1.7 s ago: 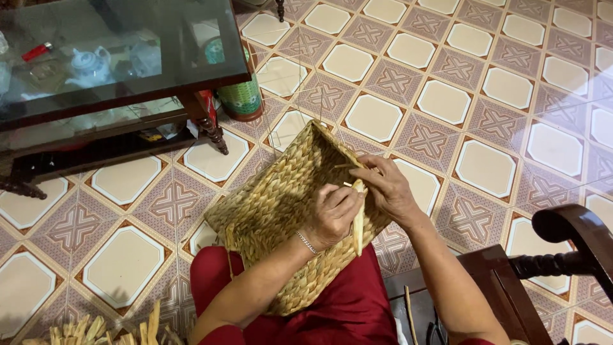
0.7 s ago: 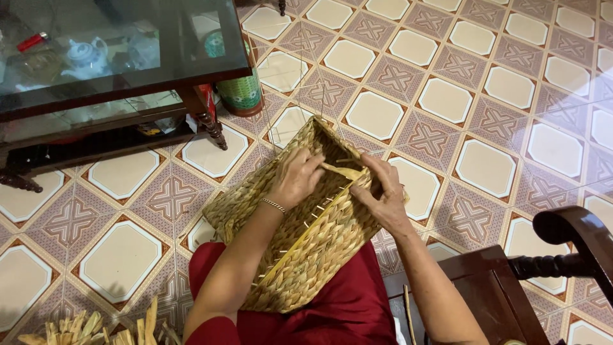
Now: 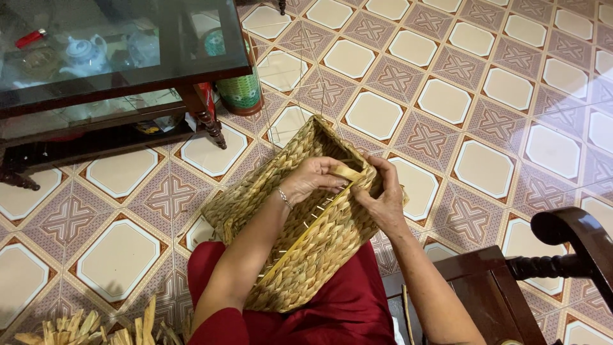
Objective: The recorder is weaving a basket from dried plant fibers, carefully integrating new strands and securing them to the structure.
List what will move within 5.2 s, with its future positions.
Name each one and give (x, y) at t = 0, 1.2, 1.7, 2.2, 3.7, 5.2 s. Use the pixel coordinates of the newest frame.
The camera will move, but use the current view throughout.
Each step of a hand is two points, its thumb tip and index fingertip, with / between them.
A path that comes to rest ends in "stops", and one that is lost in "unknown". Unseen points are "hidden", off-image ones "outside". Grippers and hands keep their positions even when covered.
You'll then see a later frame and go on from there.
short pale fiber strip: (347, 172) (351, 185) (352, 205) (352, 204) (342, 179) (346, 204)
left hand: (342, 181)/(347, 168) (344, 178)/(346, 175) (348, 193)/(352, 178) (358, 192)/(354, 177) (339, 186)/(341, 174) (339, 198)/(339, 192)
right hand: (353, 190)/(370, 158) (350, 207)/(360, 208) (362, 227)/(360, 227) (355, 230)/(358, 230) (347, 196)/(375, 157) (350, 223)/(355, 225)

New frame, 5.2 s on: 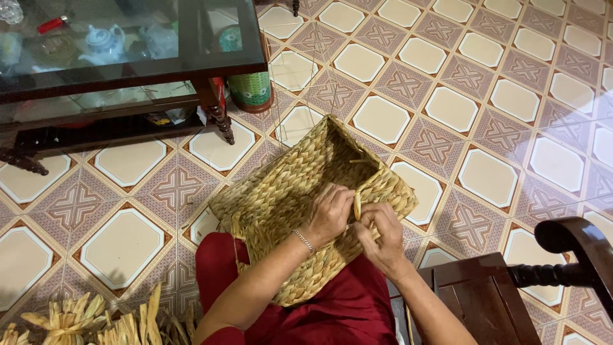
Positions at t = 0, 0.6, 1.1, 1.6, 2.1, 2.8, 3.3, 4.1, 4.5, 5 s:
short pale fiber strip: (357, 204) (343, 180) (350, 187) stops
left hand: (350, 197)/(351, 192) (350, 185)/(351, 191) (341, 183)/(350, 180) (348, 188)/(350, 180) (349, 189)/(352, 180) (352, 189)/(353, 179) (350, 193)/(355, 181) (349, 195)/(351, 181) (348, 191)/(350, 182) (348, 188)/(353, 180)
right hand: (360, 223)/(365, 226) (360, 193)/(369, 168) (357, 199)/(373, 163) (358, 200)/(372, 164) (355, 195)/(367, 189) (359, 195)/(362, 200) (364, 197)/(360, 197) (372, 193)/(374, 197) (359, 190)/(389, 155) (361, 193)/(388, 158)

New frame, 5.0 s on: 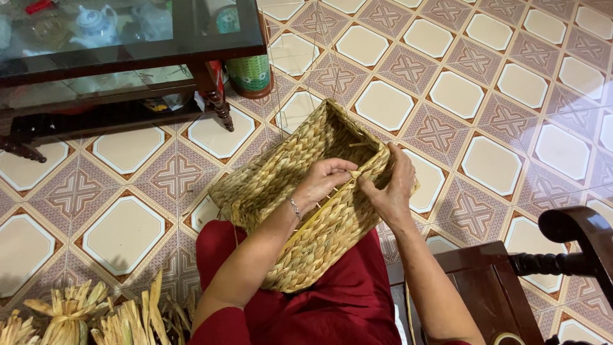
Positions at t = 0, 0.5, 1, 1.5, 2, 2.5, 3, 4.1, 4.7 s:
left hand: (349, 176)/(354, 168) (352, 183)/(354, 169) (350, 186)/(353, 163) (349, 184)/(353, 173) (349, 188)/(350, 174) (345, 188)/(352, 171) (345, 175)/(342, 165) (351, 180)/(354, 178) (352, 179)/(355, 182)
right hand: (362, 181)/(391, 145) (362, 181)/(368, 179) (360, 184)/(360, 184) (368, 188)/(369, 192) (359, 189)/(357, 198) (355, 196)/(359, 202) (378, 172)/(404, 149) (363, 181)/(396, 148) (363, 183)/(396, 150)

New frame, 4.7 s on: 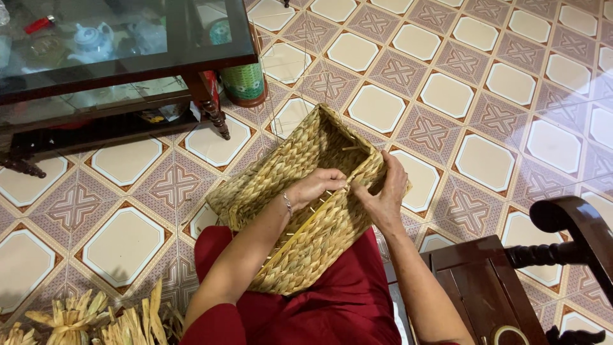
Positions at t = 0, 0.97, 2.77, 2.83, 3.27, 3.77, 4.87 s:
woven rectangular basket: (310, 200) (312, 203) hidden hidden hidden hidden (296, 239)
long dried fiber strand: hidden hidden hidden hidden outside (168, 291) (208, 282)
left hand: (346, 184)/(349, 187) (345, 184)/(346, 181) outside outside outside (176, 296)/(174, 292) (315, 236)/(312, 219)

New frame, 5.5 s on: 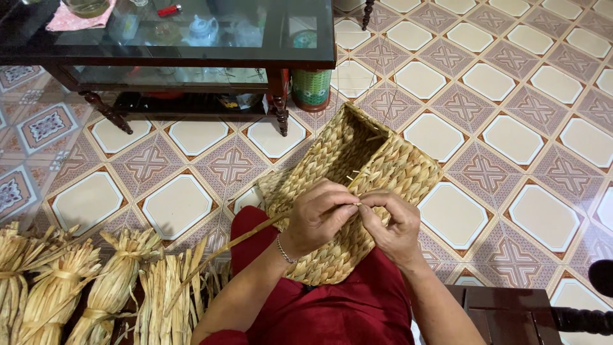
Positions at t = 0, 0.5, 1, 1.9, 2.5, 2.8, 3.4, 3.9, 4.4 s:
long dried fiber strand: (265, 224) (266, 232) (293, 216) (349, 236) (411, 226) (429, 230) (461, 245) (382, 272) (372, 261)
left hand: (354, 207)/(355, 200) (359, 205)/(356, 202) (303, 168)/(310, 158) (374, 220)/(390, 202) (352, 267)/(363, 269) (336, 267)/(346, 270) (323, 254)/(333, 259) (350, 280)/(361, 287) (360, 268)/(368, 265)
right hand: (363, 207)/(364, 203) (366, 206)/(363, 207) (401, 186)/(399, 195) (417, 161)/(408, 162) (568, 129)/(558, 130) unknown

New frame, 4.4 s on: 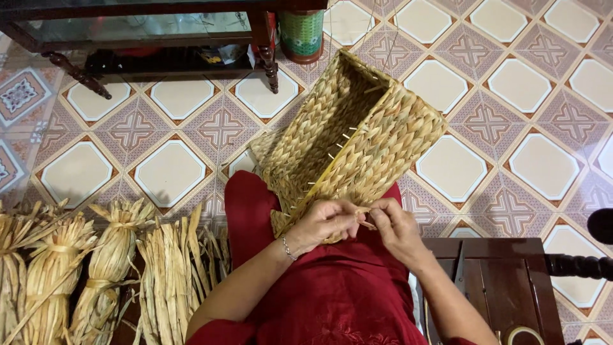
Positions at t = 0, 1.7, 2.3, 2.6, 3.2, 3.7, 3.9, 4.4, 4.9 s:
woven rectangular basket: (351, 144) (351, 144) (351, 144) (351, 144) (339, 152) stops
long dried fiber strand: (367, 217) hidden (392, 226) (367, 196) (401, 214) (409, 212) (423, 205) (405, 229) (405, 228)
left hand: (354, 224)/(363, 221) (345, 197)/(350, 193) (361, 208)/(365, 189) (354, 178)/(358, 170) (350, 135)/(355, 126) (353, 137)/(357, 131) stops

